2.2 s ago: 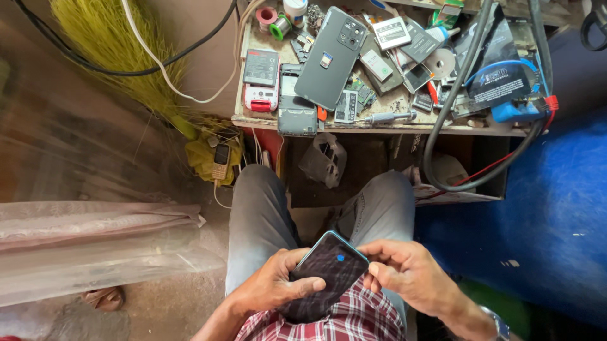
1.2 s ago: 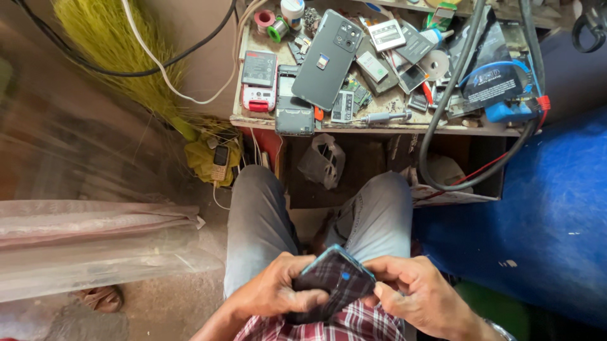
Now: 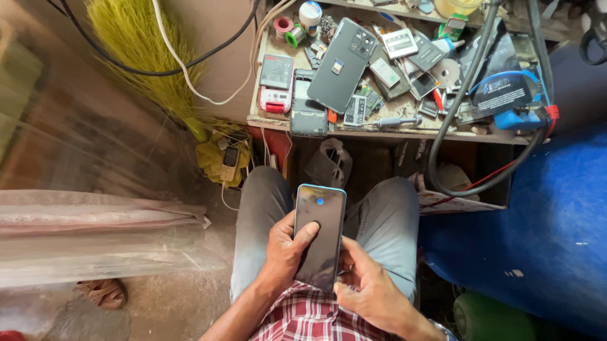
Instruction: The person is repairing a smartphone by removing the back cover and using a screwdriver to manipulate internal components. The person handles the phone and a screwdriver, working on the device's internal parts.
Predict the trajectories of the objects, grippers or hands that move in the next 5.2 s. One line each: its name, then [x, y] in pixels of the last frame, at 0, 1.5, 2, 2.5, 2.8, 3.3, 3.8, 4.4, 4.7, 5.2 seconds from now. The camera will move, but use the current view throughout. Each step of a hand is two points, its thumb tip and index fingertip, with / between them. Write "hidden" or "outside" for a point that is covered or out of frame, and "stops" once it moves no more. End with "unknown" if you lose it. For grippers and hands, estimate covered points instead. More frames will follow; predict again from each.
opened smartphone: [319, 237] [317, 241] [319, 240] [320, 273] [320, 282] [336, 241] [332, 247] [317, 241] [320, 244] [321, 261]
blue phone frame: [321, 237] [319, 241] [321, 240] [322, 275] [320, 283] [336, 241] [334, 246] [321, 240] [324, 244] [325, 261]
left hand: [315, 225]/[321, 215] [301, 209]/[352, 226] [305, 208]/[355, 230] [329, 228]/[353, 273] [327, 238]/[347, 272] [333, 250]/[338, 212] [338, 260]/[333, 231] [333, 262]/[314, 226] [330, 268]/[307, 221] [323, 290]/[306, 233]
right hand: [336, 285]/[330, 239] [345, 201]/[345, 193] [351, 202]/[349, 193] [359, 284]/[328, 227] [367, 292]/[331, 238] [341, 290]/[342, 239] [339, 285]/[333, 248] [343, 230]/[332, 213] [347, 237]/[333, 221] [352, 264]/[335, 244]

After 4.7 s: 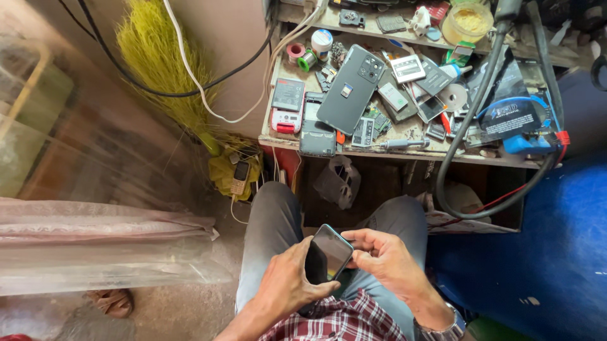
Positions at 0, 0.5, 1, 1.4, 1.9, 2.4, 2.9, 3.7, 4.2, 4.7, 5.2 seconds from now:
opened smartphone: [325, 260] [326, 278] [309, 278] [311, 280] [316, 276] [321, 279] [321, 295] [320, 304] [297, 270] [287, 262] [272, 253]
blue phone frame: [329, 260] [330, 279] [308, 279] [313, 280] [320, 278] [325, 281] [325, 296] [325, 305] [311, 286] [310, 278] [333, 264]
left hand: [335, 286]/[313, 237] [328, 308]/[312, 249] [302, 276]/[334, 261] [314, 287]/[328, 262] [328, 306]/[319, 250] [326, 314]/[306, 251] [318, 328]/[308, 264] [313, 337]/[316, 270] [309, 281]/[306, 249] [300, 267]/[300, 256] [257, 240]/[299, 222]
right hand: [352, 255]/[339, 237] [358, 282]/[340, 261] [340, 242]/[331, 235] [338, 245]/[331, 238] [348, 272]/[332, 253] [353, 283]/[334, 260] [353, 302]/[334, 275] [352, 310]/[333, 290] [328, 286]/[317, 278] [322, 286]/[316, 275] [356, 270]/[347, 254]

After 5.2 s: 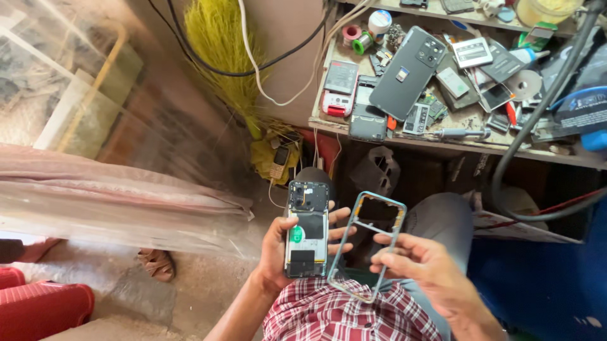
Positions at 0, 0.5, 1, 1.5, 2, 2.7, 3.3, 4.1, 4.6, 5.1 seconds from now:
opened smartphone: [307, 229] [317, 223] [305, 214] [302, 211] [309, 212] [328, 205] [329, 209] [326, 209] stops
blue phone frame: [367, 246] [449, 134] [453, 66] [448, 66] stops
silver precision screwdriver: [459, 134] [459, 134] [459, 134] [459, 134] [486, 118] [366, 258] [365, 254] [357, 251] [351, 248] [357, 250]
black phone speaker cover: [303, 264] [317, 259] [304, 246] [306, 245] [308, 244] [332, 238] [332, 243] stops
left hand: [294, 215]/[335, 203] [302, 215]/[342, 191] [292, 216]/[323, 192] [291, 216]/[322, 190] [298, 211]/[329, 189] [305, 184]/[345, 173] [308, 193]/[354, 180] [322, 202]/[346, 179] [320, 201]/[345, 179] [317, 204]/[344, 179]
right hand: [388, 257]/[379, 241] [473, 145]/[460, 132] [465, 79]/[460, 75] [467, 117]/[476, 98] [481, 127]/[492, 111] [361, 261]/[361, 247] [359, 260]/[361, 244] [349, 261]/[350, 240] [348, 260]/[342, 234] [345, 264]/[344, 234]

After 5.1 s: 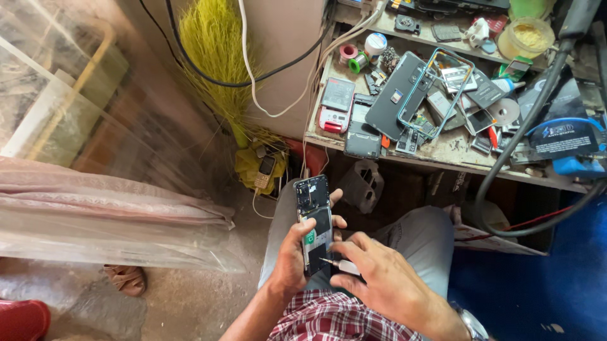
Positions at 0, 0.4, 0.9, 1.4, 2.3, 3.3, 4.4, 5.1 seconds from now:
opened smartphone: [315, 224] [314, 224] [310, 224] [303, 227] [305, 216] [308, 220] [307, 218] [297, 221]
silver precision screwdriver: [347, 266] [347, 267] [382, 236] [472, 141] [365, 262] [338, 260] [354, 260] [474, 147]
black phone speaker cover: [319, 259] [319, 258] [314, 258] [308, 261] [312, 251] [315, 252] [315, 251] [307, 255]
left hand: [310, 220]/[335, 194] [311, 225]/[336, 195] [302, 223]/[335, 194] [297, 225]/[329, 198] [294, 214]/[323, 181] [308, 228]/[329, 189] [303, 223]/[328, 188] [289, 223]/[320, 189]
right hand: [335, 280]/[335, 250] [339, 275]/[338, 261] [379, 241]/[382, 224] [460, 145]/[464, 140] [355, 266]/[354, 248] [337, 273]/[340, 259] [342, 269]/[345, 253] [466, 145]/[470, 142]

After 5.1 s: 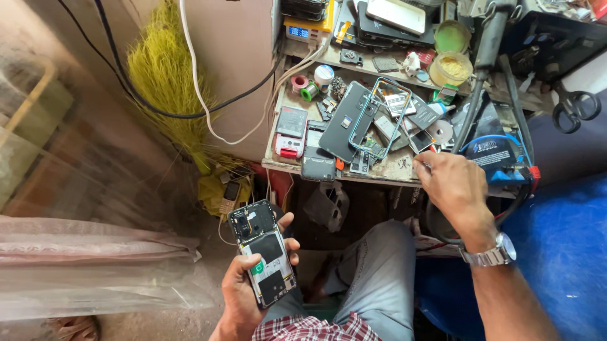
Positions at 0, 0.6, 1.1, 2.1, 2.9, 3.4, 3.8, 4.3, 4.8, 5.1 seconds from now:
opened smartphone: [263, 253] [274, 245] [275, 245] [275, 248] [283, 253] [293, 257] [293, 253] [289, 252] [280, 251] [278, 247]
silver precision screwdriver: [423, 165] [345, 268] [322, 293] [334, 286] [327, 285] [326, 291] [340, 292] [374, 238] [429, 164] [411, 142]
black phone speaker cover: [274, 287] [282, 279] [283, 281] [285, 284] [289, 291] [295, 297] [297, 292] [322, 227] [395, 141] [379, 132]
left hand: [254, 257]/[284, 218] [261, 243]/[287, 209] [264, 243]/[294, 212] [265, 252]/[298, 212] [276, 259]/[307, 219] [284, 263]/[318, 227] [282, 255]/[318, 225] [273, 246]/[308, 222] [264, 244]/[295, 213] [261, 242]/[292, 210]
right hand: [415, 163]/[419, 160] [334, 271]/[332, 255] [307, 291]/[304, 272] [308, 295]/[312, 271] [308, 300]/[311, 279] [314, 306]/[318, 283] [318, 300]/[323, 283] [350, 233]/[348, 229] [408, 152]/[409, 151] [394, 132]/[396, 131]

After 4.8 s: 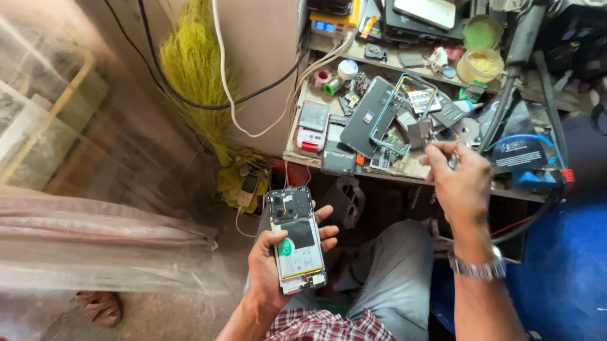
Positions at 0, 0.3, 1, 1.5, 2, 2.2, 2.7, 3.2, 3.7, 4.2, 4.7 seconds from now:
opened smartphone: [296, 240] [294, 236] [290, 238] [280, 243] [276, 244] [279, 244] [279, 245] [287, 243] [298, 244] stops
silver precision screwdriver: [453, 159] [435, 136] [456, 148] [460, 123] [467, 109] [469, 112] [464, 118] [455, 130] stops
black phone speaker cover: [420, 134] [403, 125] [398, 128] stops
left hand: [281, 232]/[312, 203] [279, 230]/[310, 200] [273, 230]/[304, 199] [263, 235]/[294, 205] [259, 237]/[291, 209] [263, 238]/[295, 209] [264, 238]/[293, 208] [270, 235]/[302, 206] [282, 235]/[316, 207] stops
right hand: [431, 148]/[432, 147] [416, 127]/[418, 126] [439, 152]/[447, 128] [455, 132]/[470, 123] [461, 119]/[476, 116] [456, 123]/[474, 122] [449, 130]/[471, 121] [412, 196]/[419, 192] [332, 286]/[322, 281] stops

